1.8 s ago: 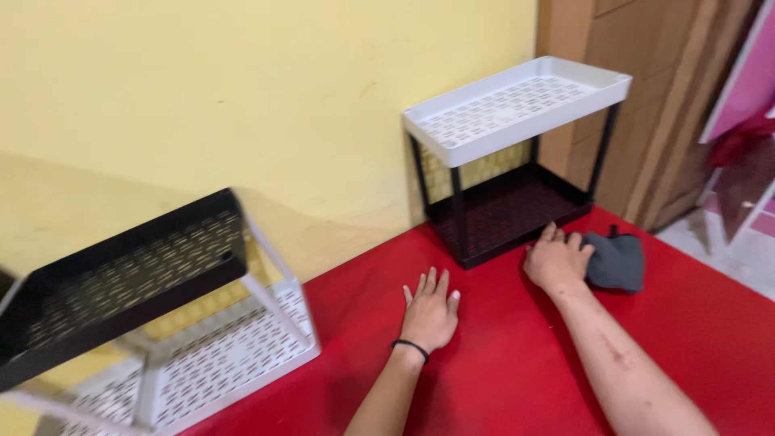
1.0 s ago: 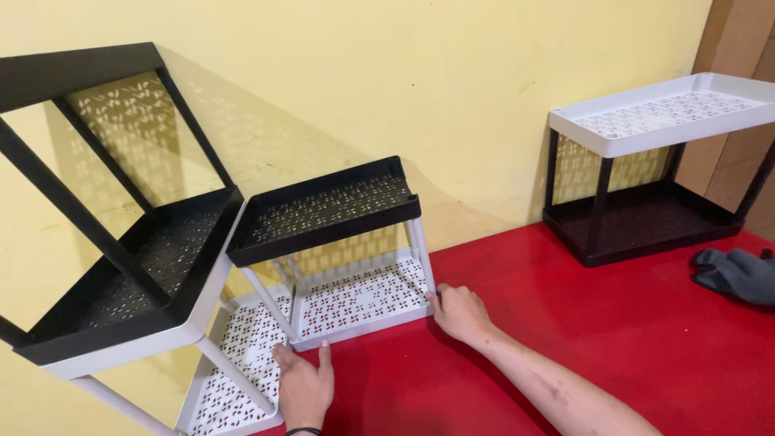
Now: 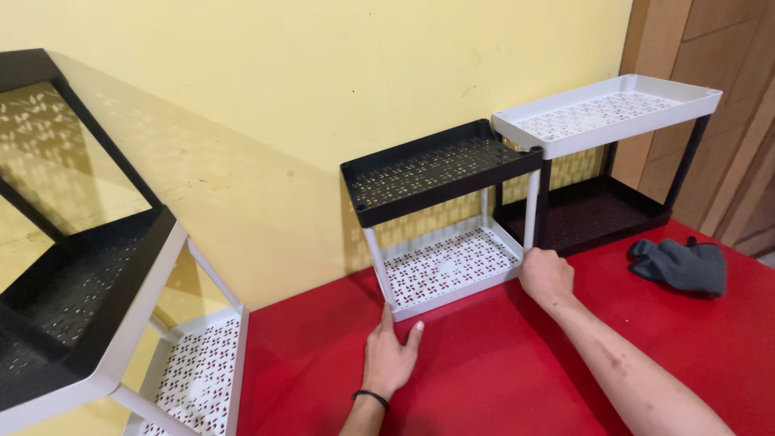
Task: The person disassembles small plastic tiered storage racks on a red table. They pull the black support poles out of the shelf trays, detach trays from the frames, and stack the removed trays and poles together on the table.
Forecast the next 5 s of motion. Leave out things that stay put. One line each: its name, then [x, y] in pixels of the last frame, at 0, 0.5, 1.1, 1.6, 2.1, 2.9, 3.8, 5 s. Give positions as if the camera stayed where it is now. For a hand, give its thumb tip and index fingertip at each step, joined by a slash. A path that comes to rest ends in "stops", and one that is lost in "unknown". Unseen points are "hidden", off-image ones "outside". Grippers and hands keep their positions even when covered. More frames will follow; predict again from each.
black perforated tray: [27, 70] [27, 70] [27, 70] outside [116, 1] [321, 221] [318, 224] [332, 221]
black rack base tray with poles: [73, 303] [73, 303] [73, 303] [61, 304] [182, 271] [342, 377] [348, 404] [368, 413]
black support pole: [107, 143] [107, 143] [107, 143] [107, 142] [199, 101] hidden hidden hidden
black support pole: [30, 212] [30, 212] [30, 212] outside [53, 146] hidden hidden [206, 351]
left hand: [419, 323]/[384, 302] [402, 318]/[369, 297] outside outside [91, 376]/[47, 355] outside [234, 381]/[213, 340] [288, 389]/[249, 362]
right hand: [528, 257]/[527, 262] [516, 272]/[519, 276] [160, 326]/[180, 286] [91, 331]/[96, 292] [264, 298]/[240, 256] [408, 426]/[390, 400] [391, 320]/[377, 331] [451, 289]/[441, 291]

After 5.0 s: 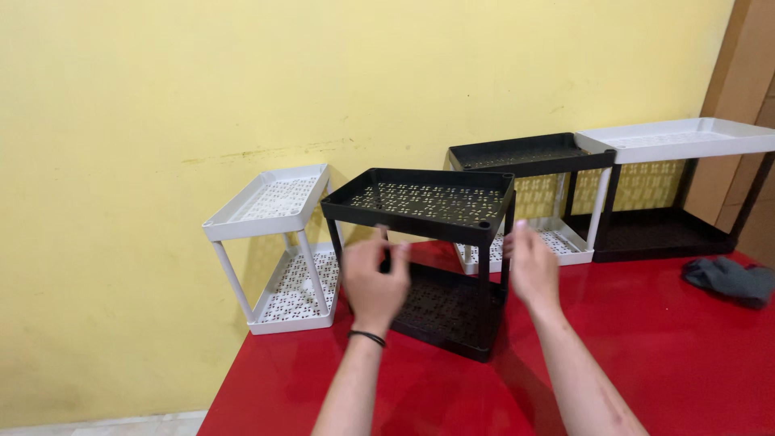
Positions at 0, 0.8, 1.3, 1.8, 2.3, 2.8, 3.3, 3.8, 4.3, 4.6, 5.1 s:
black perforated tray: [421, 200] [448, 202] [444, 204] [442, 217] [422, 227] [405, 209] [394, 203] [388, 193] [421, 199] [427, 198] [421, 200]
black rack base tray with poles: [436, 309] [451, 308] [450, 314] [454, 330] [441, 335] [420, 326] [411, 304] [410, 296] [427, 306] [428, 302] [428, 309]
black support pole: hidden [383, 260] [372, 277] [360, 298] [345, 322] hidden hidden hidden [459, 297] [476, 305] [501, 296]
black support pole: [335, 242] [368, 306] [378, 317] [389, 328] [397, 357] [431, 322] [461, 291] [457, 289] [508, 239] [516, 241] [505, 228]
left hand: [405, 244]/[384, 225] [384, 234]/[347, 207] [385, 236]/[343, 211] [367, 260]/[354, 238] [336, 244]/[330, 229] [379, 243]/[334, 230] [393, 236]/[344, 212] [389, 231]/[339, 203] [410, 250]/[408, 234] [362, 217]/[323, 210] [373, 233]/[330, 211]
right hand: [518, 222]/[509, 233] [548, 216]/[526, 236] [553, 207]/[531, 243] [532, 227]/[549, 201] [388, 304]/[398, 295] [455, 249]/[442, 266] [456, 221]/[445, 236] [446, 204]/[445, 233] [477, 229]/[459, 234] [484, 233]/[466, 240] [512, 219]/[494, 252]

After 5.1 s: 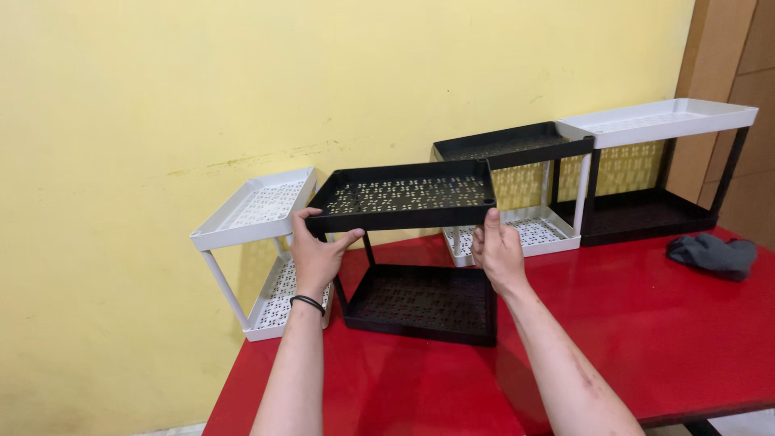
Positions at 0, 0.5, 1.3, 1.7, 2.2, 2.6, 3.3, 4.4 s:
black perforated tray: [406, 196] [417, 147] [610, 254] [594, 274] [601, 275] stops
black support pole: [490, 285] [487, 269] [487, 269] [487, 269] [480, 261] stops
left hand: [361, 232]/[317, 213] [387, 204]/[332, 186] [554, 292]/[546, 279] [560, 327]/[552, 299] [422, 306]/[412, 291] [418, 307]/[408, 304] [422, 315]/[407, 313] [425, 320]/[404, 310]
right hand: [496, 209]/[481, 242] [526, 158]/[531, 148] [709, 259]/[715, 249] [676, 260]/[692, 259] [477, 294]/[467, 289] [481, 286]/[478, 278] [481, 302]/[469, 291] [483, 301]/[475, 293]

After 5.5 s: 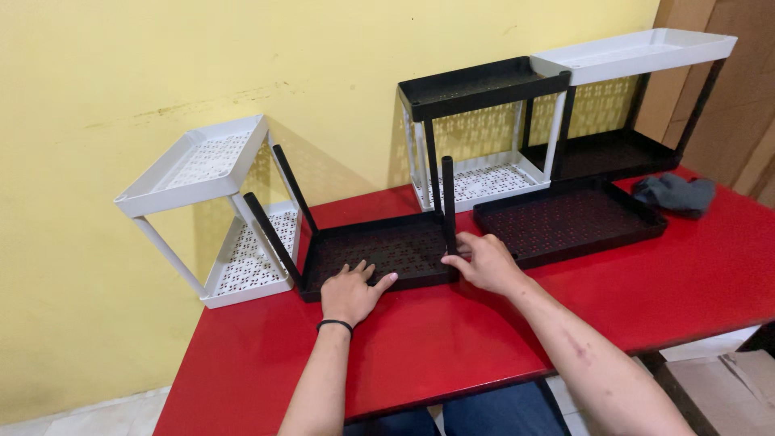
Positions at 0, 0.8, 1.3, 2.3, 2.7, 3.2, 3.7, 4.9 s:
black rack base tray with poles: [378, 256] [378, 255] [379, 256] [382, 258] [381, 257] [381, 258] [382, 256] [401, 282]
black support pole: [449, 212] [449, 207] [449, 209] [450, 213] [451, 210] [451, 211] [480, 190] [337, 255]
black support pole: [432, 167] [432, 167] [432, 167] [432, 167] [432, 167] [432, 167] [432, 167] [471, 185]
left hand: [394, 277]/[372, 267] [395, 275]/[372, 266] [395, 277]/[374, 269] [395, 280]/[373, 269] [395, 280]/[373, 269] [395, 279]/[374, 269] [397, 280]/[374, 268] [384, 327]/[376, 288]
right hand: [446, 260]/[453, 248] [446, 249]/[444, 233] [447, 254]/[446, 241] [447, 259]/[442, 251] [445, 256]/[452, 244] [446, 263]/[443, 238] [452, 237]/[445, 223] [463, 209]/[480, 195]

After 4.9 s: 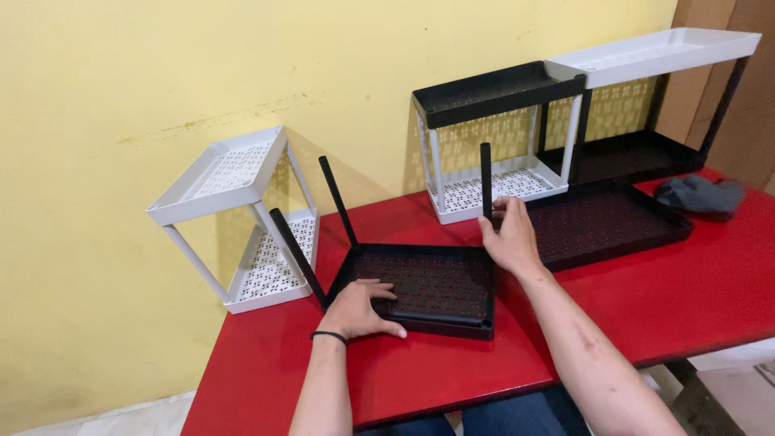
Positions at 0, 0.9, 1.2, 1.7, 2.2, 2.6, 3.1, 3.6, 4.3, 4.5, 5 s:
black rack base tray with poles: [418, 287] [406, 267] [404, 267] [391, 263] stops
black support pole: [487, 190] [461, 221] [453, 219] [451, 213] [435, 219] stops
left hand: [402, 332]/[393, 293] [422, 294]/[364, 269] [422, 307]/[366, 268] [427, 310]/[395, 276] [424, 289]/[392, 264] [415, 288]/[393, 265] [415, 292]/[392, 267] [420, 293]/[392, 266] [410, 289]/[382, 266] stops
right hand: [479, 214]/[496, 200] [462, 262]/[453, 257] [458, 259]/[455, 253] [450, 252]/[438, 235] [437, 257]/[439, 242] [433, 260]/[434, 248] [433, 266]/[429, 258] [434, 268]/[429, 259] [433, 262]/[443, 252] [430, 265]/[421, 251] [429, 262]/[423, 253]

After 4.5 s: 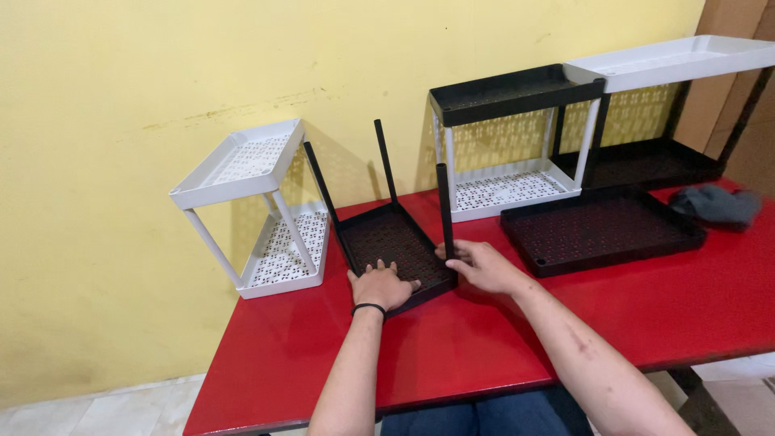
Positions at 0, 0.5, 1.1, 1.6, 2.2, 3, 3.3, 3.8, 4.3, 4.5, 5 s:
black support pole: [444, 217] [447, 218] [445, 217] [445, 217] [446, 217] [445, 216] [445, 218] [447, 213] [437, 207] [455, 192] [378, 261]
left hand: [418, 285]/[392, 261] [419, 285]/[393, 261] [420, 287]/[395, 262] [420, 286]/[394, 263] [419, 286]/[394, 262] [419, 286]/[395, 262] [420, 287]/[396, 262] [420, 287]/[395, 263] [418, 286]/[395, 263] [418, 286]/[396, 265] [365, 245]/[356, 247]
right hand: [439, 261]/[431, 246] [439, 258]/[433, 249] [442, 264]/[447, 247] [440, 266]/[446, 251] [438, 267]/[457, 253] [442, 266]/[454, 253] [439, 268]/[444, 254] [439, 268]/[450, 252] [434, 253]/[441, 240] [442, 249]/[461, 245] [377, 278]/[395, 272]

